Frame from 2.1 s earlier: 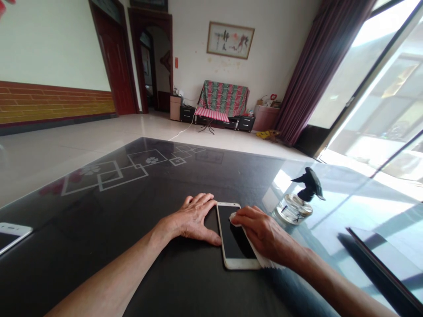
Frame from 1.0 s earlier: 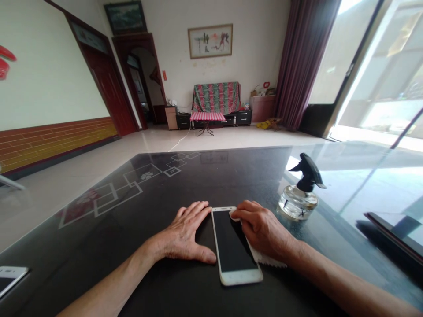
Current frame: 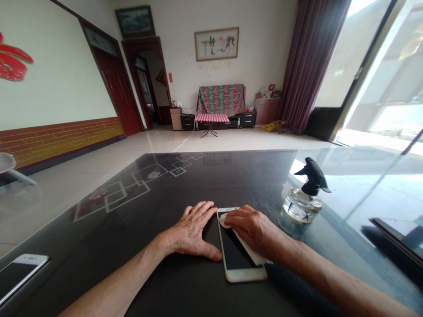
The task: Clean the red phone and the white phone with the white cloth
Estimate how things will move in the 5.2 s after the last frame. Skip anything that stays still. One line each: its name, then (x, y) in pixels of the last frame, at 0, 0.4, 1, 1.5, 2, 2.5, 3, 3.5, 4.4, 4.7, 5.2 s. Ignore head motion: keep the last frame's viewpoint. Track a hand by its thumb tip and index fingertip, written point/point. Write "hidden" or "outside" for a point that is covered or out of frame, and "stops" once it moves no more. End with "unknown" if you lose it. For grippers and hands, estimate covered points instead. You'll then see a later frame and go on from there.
white smartphone with black screen: (238, 243) (238, 243) (238, 244) (239, 244) (238, 244) (238, 244) (242, 252) (242, 252) (242, 250) (231, 239) (229, 241)
white cloth: (247, 245) (243, 236) (242, 238) (241, 237) (241, 235) (245, 261) (245, 260) (245, 241) (257, 295) (240, 285) (241, 265)
right hand: (233, 225)/(223, 227) (232, 217)/(220, 218) (231, 220)/(220, 222) (231, 220)/(217, 219) (234, 221)/(220, 221) (235, 243)/(222, 253) (235, 240)/(223, 248) (239, 223)/(226, 224) (264, 292)/(237, 294) (241, 276)/(217, 280) (227, 246)/(212, 247)

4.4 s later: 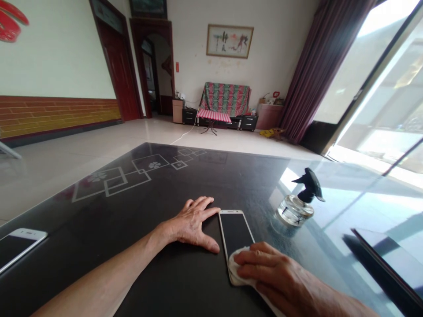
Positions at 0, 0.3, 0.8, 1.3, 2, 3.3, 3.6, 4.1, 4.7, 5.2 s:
white smartphone with black screen: (238, 245) (228, 234) (225, 236) (228, 237) (223, 233) (217, 225) (217, 225) (218, 226) hidden hidden
white cloth: (253, 284) (238, 274) (239, 257) (230, 236) (231, 263) (218, 254) (233, 270) (231, 223) (238, 262) (226, 222)
left hand: (217, 250)/(221, 209) (209, 243)/(214, 203) (204, 240)/(212, 204) (204, 241)/(211, 204) (204, 242)/(210, 202) (201, 249)/(208, 201) stops
right hand: (260, 281)/(236, 282) (239, 266)/(217, 268) (227, 240)/(213, 239) (218, 217)/(210, 219) (223, 238)/(212, 237) (214, 229)/(206, 229) (227, 245)/(215, 247) (224, 203)/(217, 204) (227, 235)/(217, 239) (220, 203)/(213, 204)

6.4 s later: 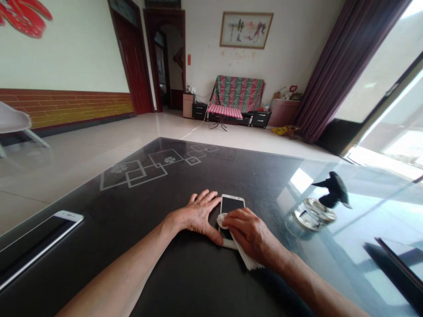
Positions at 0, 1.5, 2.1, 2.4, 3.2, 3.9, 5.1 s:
white cloth: (241, 250) (254, 221) (259, 263) (243, 224) (261, 270) (238, 216) (236, 236)
right hand: (231, 225)/(222, 227) (244, 202)/(237, 203) (248, 238)/(235, 238) (235, 204)/(227, 205) (247, 246)/(235, 246) (232, 199)/(224, 200) (230, 215)/(218, 214)

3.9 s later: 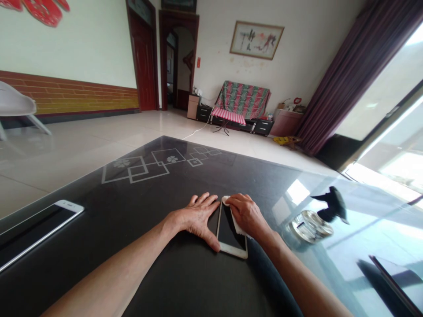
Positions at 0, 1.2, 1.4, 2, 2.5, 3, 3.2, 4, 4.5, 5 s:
white cloth: (236, 222) (234, 241) (231, 234) (236, 266) (236, 260) (238, 265) (242, 273) (250, 271) (262, 277) (254, 274)
right hand: (231, 204)/(224, 204) (228, 220)/(217, 218) (229, 212)/(218, 208) (230, 237)/(215, 237) (229, 234)/(215, 235) (233, 241)/(218, 243) (233, 248)/(219, 251) (242, 248)/(228, 252) (254, 250)/(239, 254) (246, 250)/(231, 254)

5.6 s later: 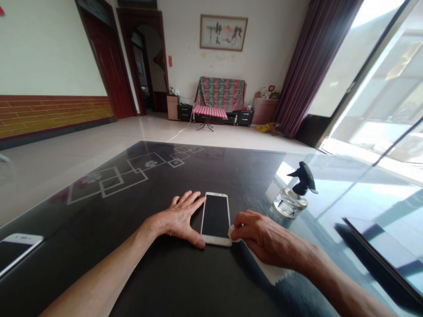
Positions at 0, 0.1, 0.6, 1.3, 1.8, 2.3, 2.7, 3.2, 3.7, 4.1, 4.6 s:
white cloth: (262, 262) (263, 266) (260, 269) (243, 238) (237, 210) (227, 216) (231, 230) (225, 209) (223, 248) (222, 244) (218, 212)
right hand: (244, 237)/(230, 247) (245, 238)/(231, 248) (241, 240)/(228, 249) (235, 213)/(225, 217) (232, 191)/(225, 196) (218, 197)/(212, 201) (221, 207)/(213, 211) (219, 193)/(211, 195) (217, 220)/(208, 224) (216, 216)/(206, 219) (213, 194)/(204, 194)

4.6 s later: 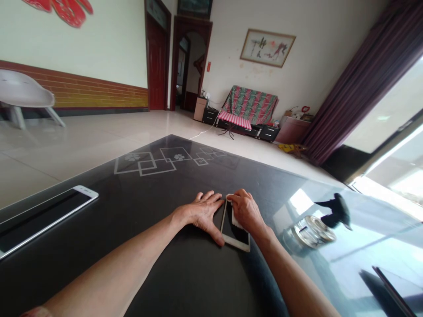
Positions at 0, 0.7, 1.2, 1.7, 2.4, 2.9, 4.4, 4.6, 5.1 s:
white smartphone with black screen: (236, 225) (236, 223) (236, 224) (233, 221) (230, 212) (230, 211) (232, 211) (226, 209) (225, 210)
white cloth: (236, 218) (254, 241) (249, 228) (252, 239) (253, 228) (253, 224) (256, 216) (254, 219) (251, 228)
left hand: (222, 243)/(226, 201) (221, 243)/(228, 202) (220, 242)/(227, 203) (220, 240)/(226, 206) (211, 221)/(221, 208) (220, 218)/(218, 212) (217, 227)/(223, 201) (213, 223)/(219, 198) (212, 224)/(218, 199)
right hand: (234, 199)/(225, 197) (252, 216)/(241, 213) (250, 204)/(241, 201) (250, 212)/(240, 208) (253, 206)/(243, 203) (255, 204)/(245, 201) (255, 197)/(248, 195) (256, 201)/(249, 198) (249, 207)/(240, 204)

